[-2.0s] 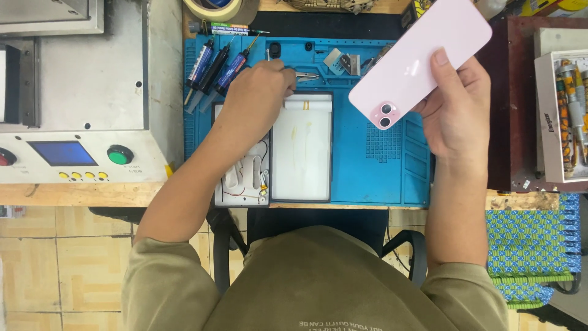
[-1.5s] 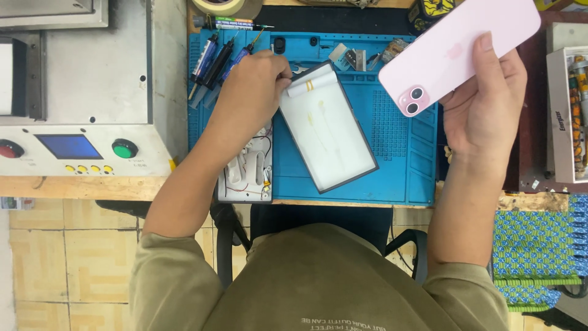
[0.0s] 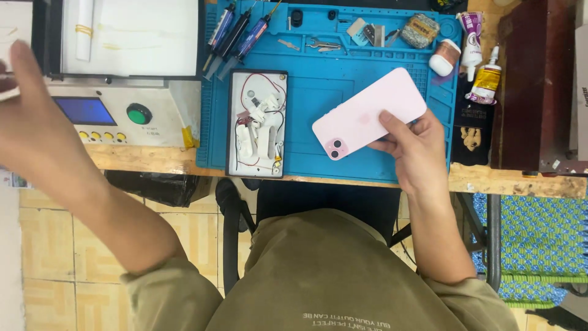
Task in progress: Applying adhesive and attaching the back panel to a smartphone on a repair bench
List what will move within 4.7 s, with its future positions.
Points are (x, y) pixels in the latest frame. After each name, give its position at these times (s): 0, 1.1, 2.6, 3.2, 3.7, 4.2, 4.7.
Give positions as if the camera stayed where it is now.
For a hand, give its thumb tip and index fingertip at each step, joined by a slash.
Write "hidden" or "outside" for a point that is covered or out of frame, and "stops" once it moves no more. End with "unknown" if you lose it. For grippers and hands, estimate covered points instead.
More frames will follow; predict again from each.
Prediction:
pink smartphone: (369, 114) (385, 121) (357, 121) (353, 124) (352, 124) (353, 125) (349, 119)
thin metal pry blade: hidden hidden hidden hidden (370, 30) (372, 60) (375, 95)
left hand: (16, 48)/(27, 71) (345, 154)/(368, 94) (326, 145)/(351, 100) (332, 150)/(348, 99) (332, 151)/(346, 100) (331, 151)/(348, 89) (318, 139)/(329, 103)
right hand: (383, 115)/(390, 98) (415, 133)/(424, 129) (398, 115)/(416, 76) (401, 36)/(400, 31) (368, 39)/(381, 27) outside (384, 96)/(382, 90)

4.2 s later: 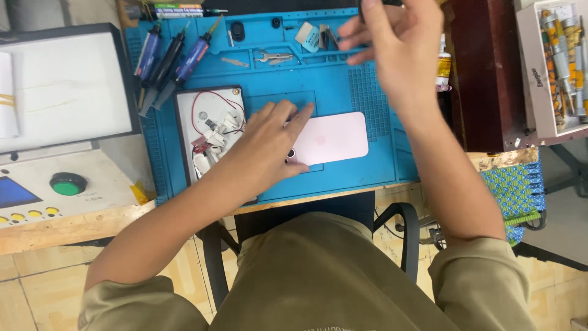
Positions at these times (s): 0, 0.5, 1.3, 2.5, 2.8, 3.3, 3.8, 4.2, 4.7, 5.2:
thin metal pry blade: (330, 69) (343, 110) (335, 115) (334, 116) (333, 116) (332, 116) (334, 114) (333, 112) (342, 109) hidden
left hand: (306, 169)/(311, 104) (291, 162)/(295, 123) (292, 155)/(298, 114) (292, 159)/(298, 116) (291, 158)/(298, 115) (291, 159)/(297, 116) (289, 158)/(295, 115) (287, 159)/(296, 111) (292, 166)/(300, 113) (290, 170)/(299, 113)
right hand: (368, 1)/outside (351, 108)/(348, 102) (340, 110)/(336, 106) (341, 112)/(336, 108) (339, 111)/(334, 107) (338, 112)/(333, 106) (339, 111)/(336, 107) (338, 108)/(334, 106) (339, 118)/(337, 103) outside

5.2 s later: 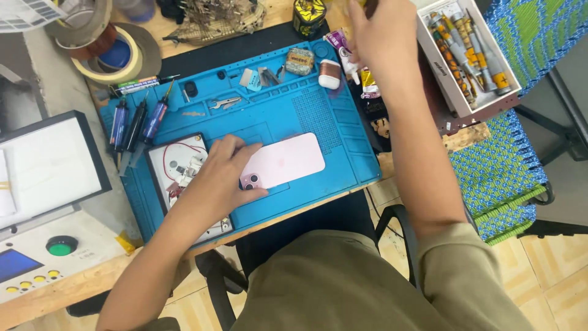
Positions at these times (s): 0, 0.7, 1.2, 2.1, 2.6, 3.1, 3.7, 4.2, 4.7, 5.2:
translucent squeeze bottle with yellow label: hidden hidden (348, 169) (345, 146) (311, 86) stops
right hand: (353, 5)/(356, 2) (360, 3)/outside (338, 170)/(345, 152) (331, 150)/(348, 129) (305, 105)/(309, 61) (289, 138)/(286, 128) stops

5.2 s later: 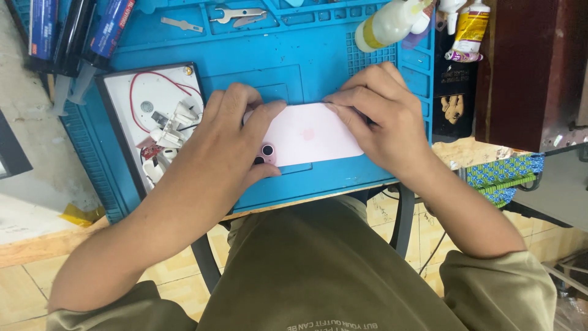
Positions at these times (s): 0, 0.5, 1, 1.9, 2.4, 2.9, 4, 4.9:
thin metal pry blade: (330, 101) (326, 102) (326, 97) (325, 105) (322, 110) (316, 111) (323, 111) (312, 117)
right hand: (331, 103)/(327, 98) (324, 104)/(322, 99) (321, 101)/(325, 97) (327, 103)/(326, 93) (322, 107)/(325, 102) (315, 107)/(320, 104) (315, 101)/(324, 98) (303, 106)/(312, 105)

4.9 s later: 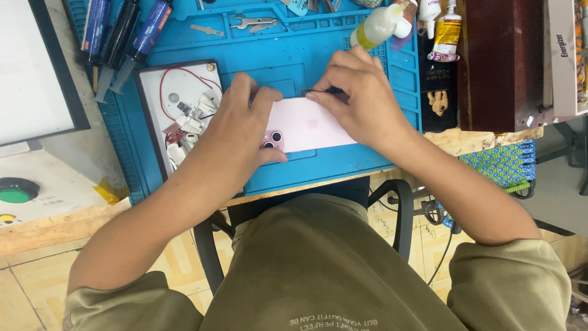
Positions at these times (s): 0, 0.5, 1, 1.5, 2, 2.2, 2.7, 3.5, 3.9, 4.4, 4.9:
pink smartphone: (311, 123) (310, 123) (314, 123) (287, 87) (323, 96) (344, 123) (325, 139) stops
left hand: (283, 161)/(279, 100) (283, 164)/(281, 94) (283, 156)/(285, 92) (297, 109)/(268, 43) (246, 74)/(270, 26) (287, 127)/(303, 73) (293, 148)/(308, 81) stops
right hand: (306, 96)/(314, 96) (306, 94)/(316, 90) (312, 163)/(311, 70) (322, 124)/(324, 36) (363, 67)/(294, 96) (387, 96)/(284, 102) (365, 106)/(293, 144) (359, 103)/(294, 141) (359, 104)/(293, 140) (360, 104)/(294, 140) (359, 103)/(291, 135)

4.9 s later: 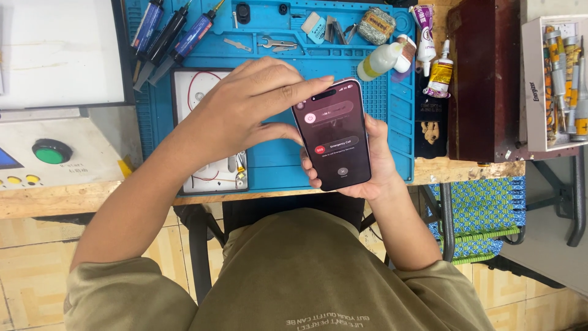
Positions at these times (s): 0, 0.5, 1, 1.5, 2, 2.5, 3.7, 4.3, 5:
pink smartphone: (333, 136) (327, 133) (308, 139) (326, 119) stops
thin metal pry blade: (332, 90) (332, 90) (332, 90) (332, 90) (332, 90) (330, 78) (333, 76) (322, 83) (321, 82)
left hand: (309, 139)/(326, 82) (299, 115)/(320, 81) (314, 107)/(283, 101) (299, 153)/(301, 86) (296, 151)/(299, 94) (297, 151)/(301, 92) (298, 153)/(303, 91) (295, 144)/(302, 90) (296, 146)/(302, 88)
right hand: (367, 113)/(304, 135) (361, 114)/(301, 134) (332, 122)/(288, 134) (314, 144)/(336, 81) (345, 109)/(341, 84) (337, 94)/(337, 90) (333, 91)/(336, 88) (332, 94)/(327, 92) (319, 93)/(326, 92)

